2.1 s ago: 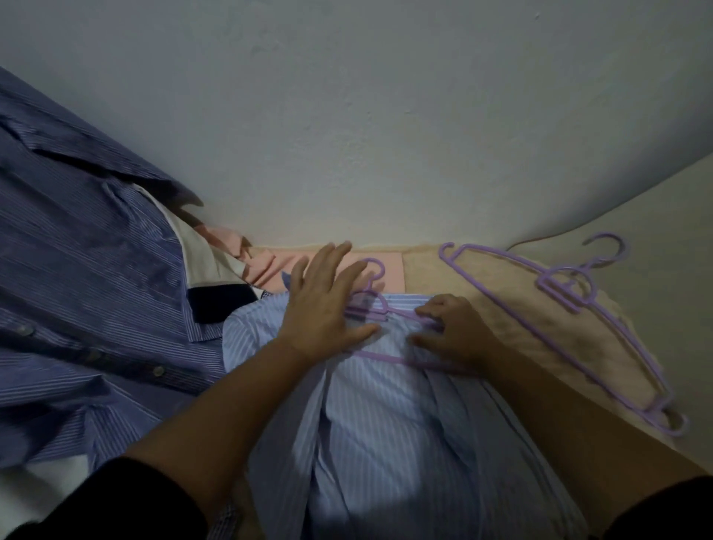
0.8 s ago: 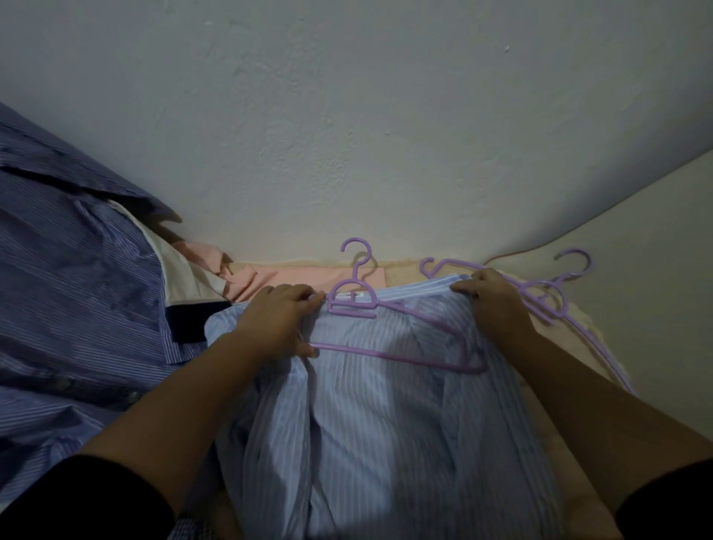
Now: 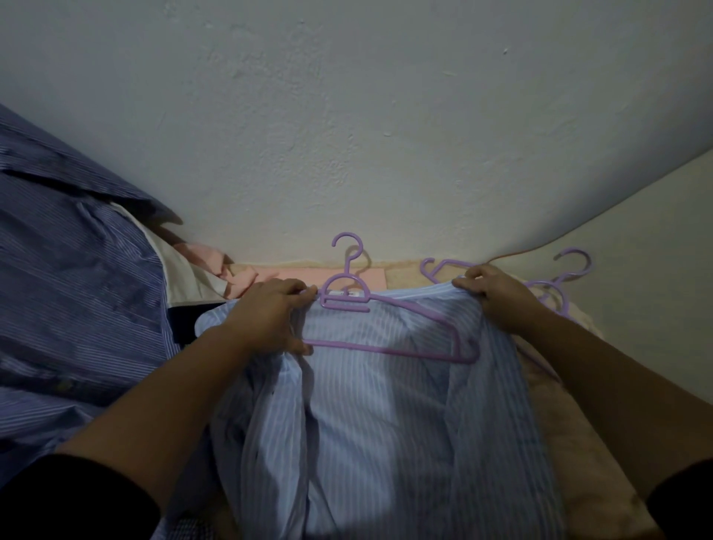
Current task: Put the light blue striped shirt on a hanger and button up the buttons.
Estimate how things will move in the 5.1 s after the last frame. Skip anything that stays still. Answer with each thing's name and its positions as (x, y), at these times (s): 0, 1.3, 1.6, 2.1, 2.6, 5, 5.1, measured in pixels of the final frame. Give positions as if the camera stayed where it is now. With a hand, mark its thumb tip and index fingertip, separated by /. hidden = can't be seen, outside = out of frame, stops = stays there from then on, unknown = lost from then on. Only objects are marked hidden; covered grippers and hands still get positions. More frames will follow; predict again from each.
light blue striped shirt: (373, 423) (371, 412) (367, 426) (368, 442) (363, 436) (368, 426) (368, 427)
purple plastic hanger: (346, 307) (365, 300) (362, 307) stops
left hand: (316, 349)/(316, 286) (344, 342)/(335, 277) (348, 352)/(311, 290) (349, 382)/(300, 335) (332, 372)/(290, 357) (364, 337)/(351, 316) (365, 343)/(351, 319)
right hand: (475, 296)/(458, 284) (385, 341)/(380, 313) (400, 347)/(397, 313) (383, 373)/(380, 376) (371, 366)/(383, 384) (368, 326)/(358, 324) (367, 329)/(356, 326)

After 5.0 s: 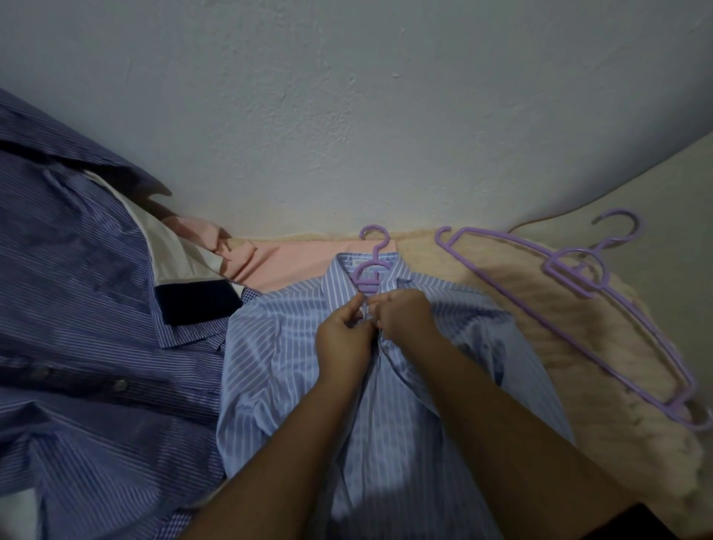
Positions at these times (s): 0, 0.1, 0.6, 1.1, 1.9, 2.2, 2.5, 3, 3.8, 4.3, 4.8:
left hand: (372, 316)/(358, 293) (374, 322)/(358, 296) (360, 320)/(369, 305) (356, 310)/(369, 301) (378, 309)/(370, 290) (371, 312)/(362, 293) (370, 311)/(366, 296) (369, 311)/(364, 292) (359, 304)/(363, 292) (359, 299)/(368, 290) (364, 308)/(365, 283)
right hand: (377, 304)/(366, 302) (376, 306)/(364, 303) (380, 308)/(371, 306) (371, 319)/(374, 300) (383, 304)/(374, 300) (385, 301)/(373, 299) (385, 305)/(375, 303) (379, 302)/(372, 304) (379, 304)/(373, 299) (376, 302)/(369, 296) (368, 304)/(369, 292)

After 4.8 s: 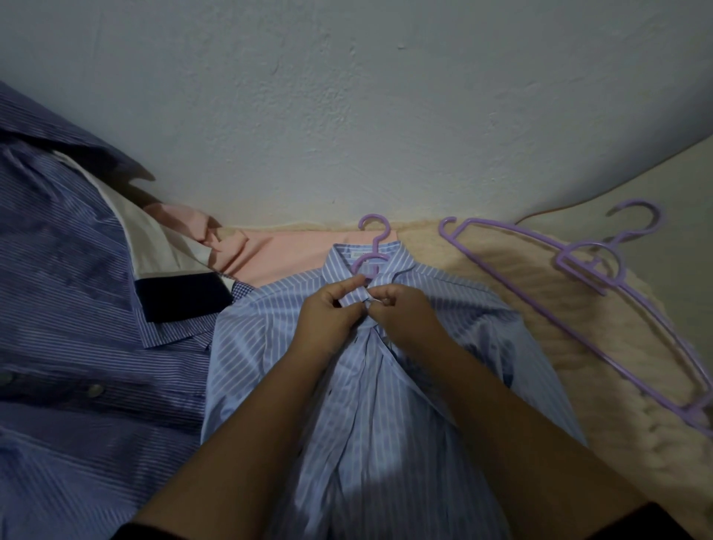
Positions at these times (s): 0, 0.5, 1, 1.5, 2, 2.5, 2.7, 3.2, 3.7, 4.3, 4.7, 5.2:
left hand: (363, 304)/(364, 277) (358, 299)/(355, 296) (357, 308)/(357, 287) (352, 298)/(360, 272) (359, 306)/(364, 280) (363, 318)/(362, 292) (366, 319)/(364, 294) (358, 321)/(369, 300) (351, 316)/(364, 300) (373, 323)/(353, 281) (363, 313)/(346, 279) (361, 340)/(336, 312)
right hand: (367, 300)/(368, 286) (374, 297)/(369, 302) (382, 293)/(382, 309) (376, 291)/(378, 304) (374, 296)/(371, 303) (381, 308)/(369, 303) (378, 307)/(367, 303) (374, 309)/(366, 308) (371, 316)/(370, 305) (383, 306)/(375, 303) (376, 304)/(369, 306) (392, 353)/(387, 340)

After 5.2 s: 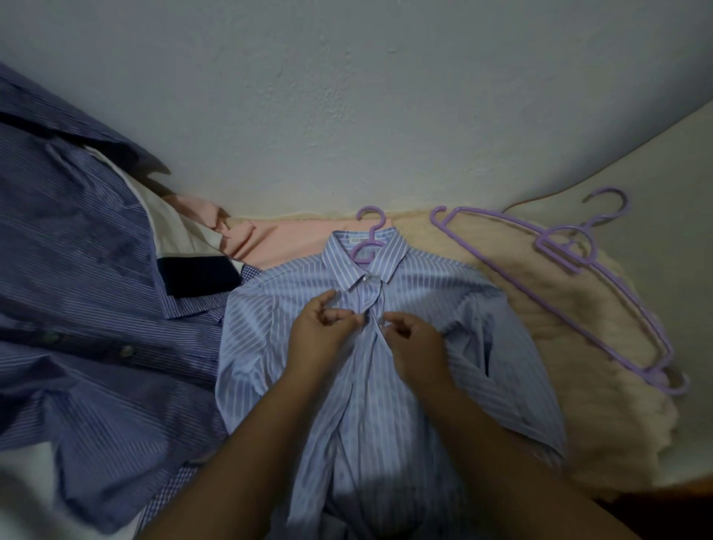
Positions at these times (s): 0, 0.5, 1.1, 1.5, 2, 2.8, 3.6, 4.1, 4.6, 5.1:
light blue striped shirt: (372, 384) (372, 389) (372, 385) (374, 384) (375, 382) (375, 383) (374, 383) (375, 383) (378, 391) (385, 408)
left hand: (358, 313)/(336, 290) (355, 330)/(357, 313) (365, 322)/(365, 308) (364, 328)/(365, 309) (367, 323)/(370, 308) (366, 324)/(373, 312) (369, 320)/(364, 306) (372, 324)/(371, 310) (369, 379)/(360, 338) (380, 407)/(360, 371)
right hand: (386, 326)/(382, 315) (374, 322)/(376, 331) (376, 323)/(366, 328) (381, 326)/(374, 321) (383, 325)/(380, 323) (390, 323)/(381, 327) (382, 318)/(377, 319) (390, 318)/(373, 293) (408, 364)/(401, 342) (403, 384)/(393, 392)

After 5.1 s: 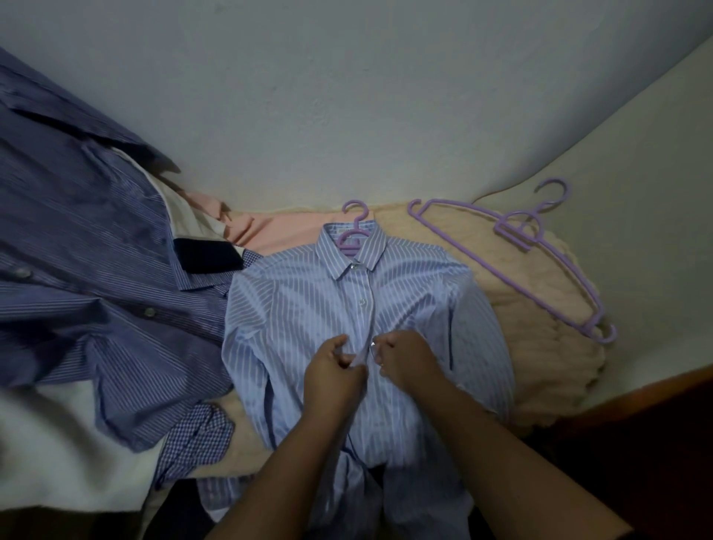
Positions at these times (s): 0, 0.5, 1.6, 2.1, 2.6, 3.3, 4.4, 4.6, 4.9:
light blue striped shirt: (368, 362) (366, 361) (368, 362) (367, 361) (367, 362) (367, 362) (368, 375) (370, 380) (368, 384)
left hand: (362, 360)/(346, 333) (356, 345)/(338, 319) (363, 355)/(372, 342) (361, 338)/(369, 331) (370, 345)/(371, 336) (369, 345)/(367, 333) (355, 370)/(352, 375) (351, 403)/(342, 392) (373, 414)/(364, 399)
right hand: (382, 341)/(374, 350) (377, 339)/(374, 354) (377, 344)/(370, 344) (383, 335)/(363, 319) (371, 331)/(365, 325) (376, 332)/(365, 333) (428, 367)/(415, 353) (426, 390)/(413, 371) (396, 405)/(392, 378)

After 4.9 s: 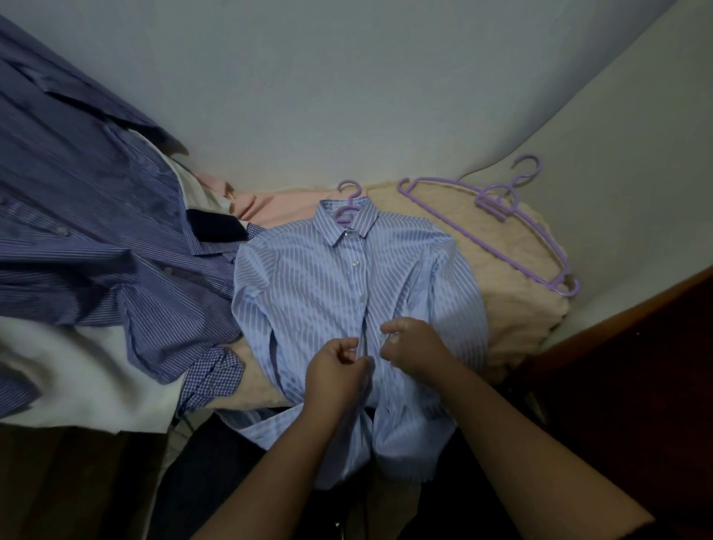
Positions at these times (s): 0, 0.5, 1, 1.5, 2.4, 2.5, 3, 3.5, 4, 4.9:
light blue striped shirt: (361, 330) (362, 325) (361, 323) (361, 322) (358, 321) (358, 320) (359, 319) (359, 319) (360, 318) (353, 311)
left hand: (365, 353)/(357, 341) (355, 342)/(356, 328) (354, 345)/(363, 328) (359, 332)/(361, 322) (359, 337)/(350, 324) (357, 337)/(351, 325) (358, 339)/(353, 323) (362, 346)/(352, 320) (354, 331)/(352, 318) (301, 263)/(295, 247)
right hand: (385, 347)/(382, 327) (379, 332)/(375, 327) (376, 335)/(369, 333) (383, 332)/(370, 326) (368, 334)/(364, 332) (367, 335)/(363, 332) (368, 331)/(362, 327) (358, 328)/(360, 329) (366, 328)/(378, 322) (377, 268)/(373, 279)

